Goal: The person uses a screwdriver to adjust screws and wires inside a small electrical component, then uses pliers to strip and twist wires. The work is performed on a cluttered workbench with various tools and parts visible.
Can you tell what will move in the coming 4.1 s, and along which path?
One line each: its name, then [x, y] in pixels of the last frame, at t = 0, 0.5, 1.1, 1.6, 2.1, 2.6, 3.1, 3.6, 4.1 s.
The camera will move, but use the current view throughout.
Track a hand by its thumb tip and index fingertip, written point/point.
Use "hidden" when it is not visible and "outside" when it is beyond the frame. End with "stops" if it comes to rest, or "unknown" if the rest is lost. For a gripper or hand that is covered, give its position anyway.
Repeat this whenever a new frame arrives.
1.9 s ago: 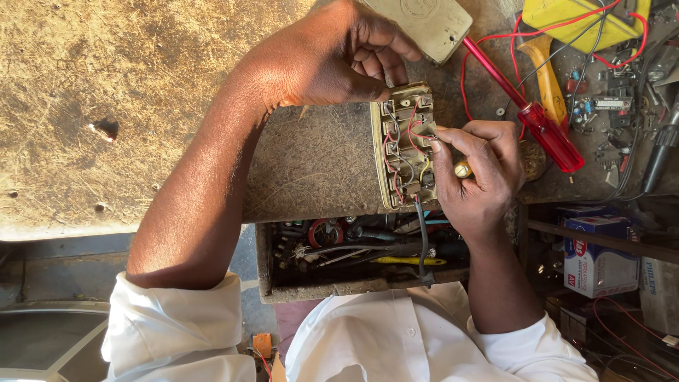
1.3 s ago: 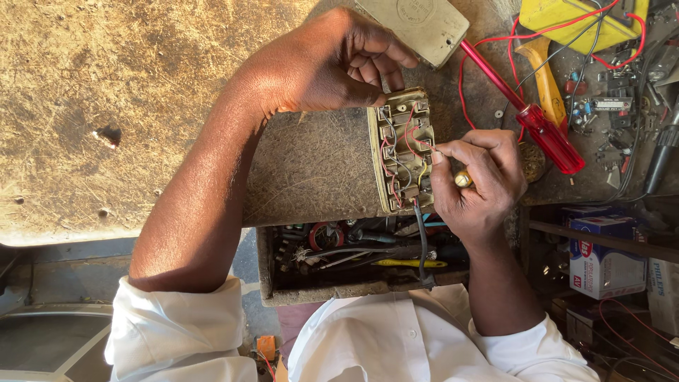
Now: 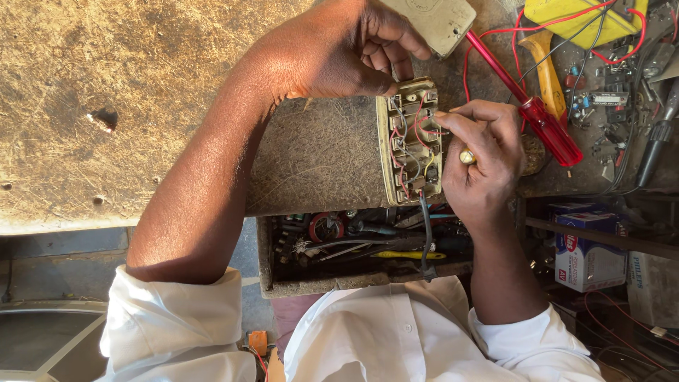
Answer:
small yellow-handled screwdriver: [468, 156] [483, 164] [487, 170] [488, 168] [491, 165] [482, 163] [507, 139] [477, 84] [465, 97]
left hand: [387, 94]/[420, 60] [388, 100]/[423, 64] [389, 99]/[422, 62] [379, 90]/[414, 64] [388, 81]/[414, 62] [406, 90]/[421, 75] [413, 95]/[421, 89] [411, 93]/[421, 88] [406, 92]/[411, 84]
right hand: [458, 129]/[442, 114] [468, 131]/[462, 114] [465, 137]/[469, 126] [463, 132]/[471, 115] [463, 128]/[472, 109] [446, 145]/[472, 112] [480, 141]/[494, 94] [459, 93]/[478, 62] [430, 95]/[451, 56]

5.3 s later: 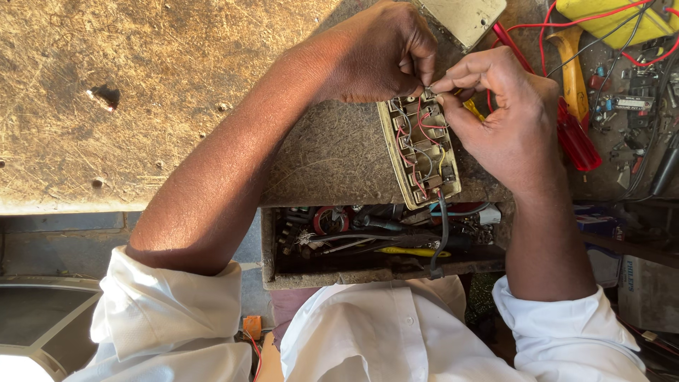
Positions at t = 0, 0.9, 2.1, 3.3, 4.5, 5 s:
open beige socket box with wires: [419, 147] [417, 131] [416, 107] [420, 143] [427, 153] [426, 156]
small metal socket contact: [428, 94] [425, 73] [444, 28] [458, 61] [477, 61] [482, 68]
left hand: [422, 85]/[424, 86] [420, 65]/[419, 65] [409, 41]/[413, 41] [450, 69]/[469, 48] [428, 88]/[453, 69] [435, 93]/[449, 82]
right hand: [442, 86]/[463, 74] [436, 83]/[444, 60] [455, 18]/outside [470, 62]/[511, 62] [480, 66]/[494, 54] [486, 70]/[486, 56]

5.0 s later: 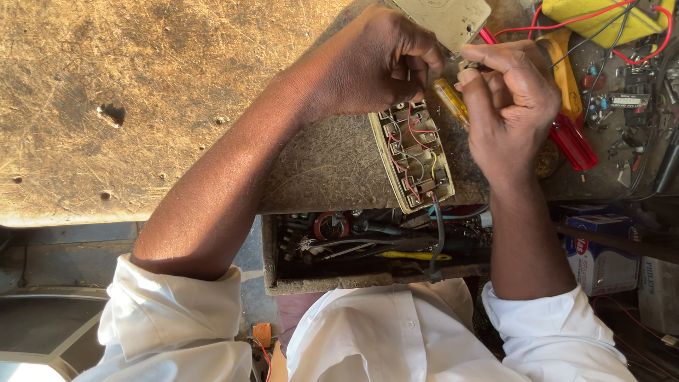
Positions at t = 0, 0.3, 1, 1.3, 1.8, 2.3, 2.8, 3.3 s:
small metal socket contact: [466, 66] [487, 58] [426, 91] [421, 94] [421, 99] [421, 103] [496, 66] [478, 65]
left hand: [421, 92]/[434, 80] [423, 89]/[433, 76] [422, 92]/[443, 53] [417, 91]/[443, 38] [419, 97]/[450, 46] [412, 95]/[446, 45] [415, 100]/[447, 59] [412, 92]/[443, 60]
right hand: [471, 68]/[469, 53] [487, 64]/[484, 51] [433, 92]/[435, 83] [426, 92]/[433, 92] [456, 83]/[454, 93] [431, 98]/[435, 100] [475, 82]/[478, 46] [475, 72]/[476, 51]

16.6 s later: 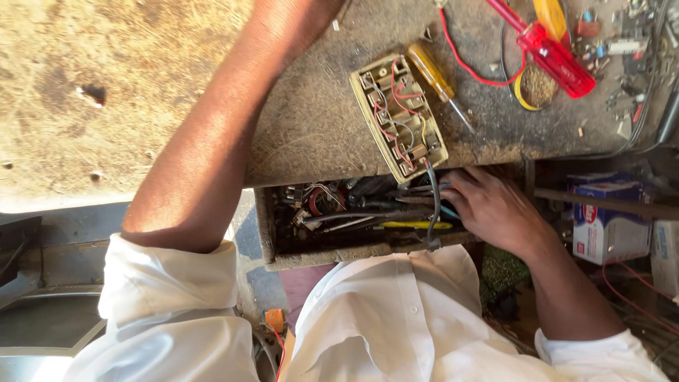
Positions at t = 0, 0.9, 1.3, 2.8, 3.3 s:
blue-handled wire stripping pliers: [437, 197] [486, 203] [581, 209] hidden [593, 48]
right hand: [449, 196]/[449, 184] [506, 200]/[503, 194] [582, 215]/[562, 205] unknown

